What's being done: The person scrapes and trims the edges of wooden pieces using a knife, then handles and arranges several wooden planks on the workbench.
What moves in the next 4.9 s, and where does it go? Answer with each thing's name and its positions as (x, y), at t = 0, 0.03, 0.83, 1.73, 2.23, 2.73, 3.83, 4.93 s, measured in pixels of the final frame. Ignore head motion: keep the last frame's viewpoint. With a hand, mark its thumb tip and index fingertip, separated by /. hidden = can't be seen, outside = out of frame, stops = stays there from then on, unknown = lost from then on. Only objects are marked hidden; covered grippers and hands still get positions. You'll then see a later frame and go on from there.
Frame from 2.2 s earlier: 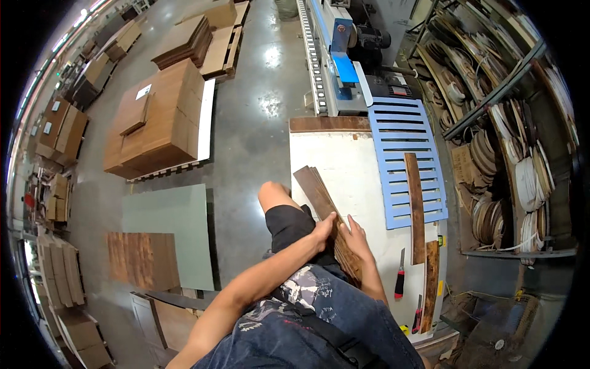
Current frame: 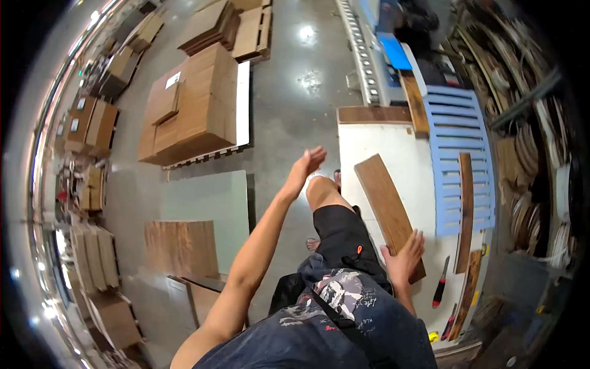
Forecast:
stack of wooden planks: (389, 214) (388, 213) (312, 171) (198, 257) (220, 251) (216, 248) stops
left hand: (305, 151)/(319, 149) (299, 161)/(311, 156) (276, 307)/(270, 308) (203, 262)/(211, 254) (225, 259)/(230, 255) (223, 261)/(228, 258) (224, 284)/(228, 279) (296, 252)/(301, 250)
right hand: (387, 249)/(419, 231) (382, 242)/(415, 220) (337, 196)/(348, 165) (216, 253)/(216, 247) (228, 216)/(235, 210) (221, 219)/(225, 217) (218, 211)/(219, 211) (325, 230)/(332, 223)

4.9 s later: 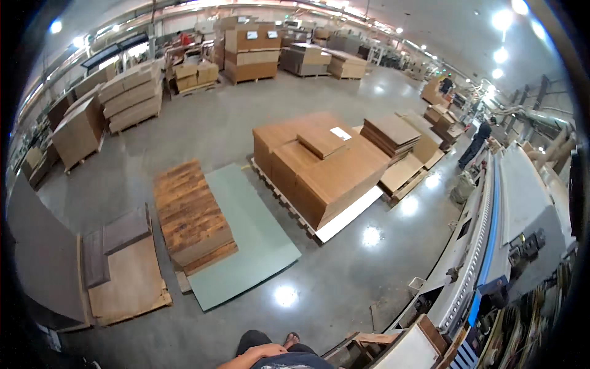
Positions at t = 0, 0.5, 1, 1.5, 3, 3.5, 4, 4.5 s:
mottled brown wooden plank: (453, 349) (453, 349) (453, 349) outside outside outside outside outside
left hand: (287, 353)/(287, 353) (291, 361)/(293, 357) outside (317, 363)/(315, 357) outside outside outside outside
right hand: (324, 362)/(328, 361) outside outside outside outside outside outside outside

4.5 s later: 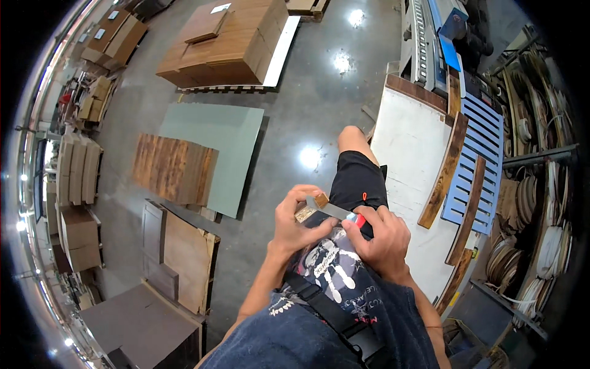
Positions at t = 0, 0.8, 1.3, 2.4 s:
mottled brown wooden plank: (312, 208) (310, 231) (310, 206) (415, 162)
knife with red and black handle: (343, 215) (333, 211) (329, 183) (464, 184)
left hand: (336, 219)/(317, 193) (336, 235)/(319, 221) (357, 248)/(351, 235) (355, 221)/(359, 212)
right hand: (345, 223)/(359, 213) (342, 221)/(354, 216) (325, 202)/(319, 206) (444, 185)/(453, 192)

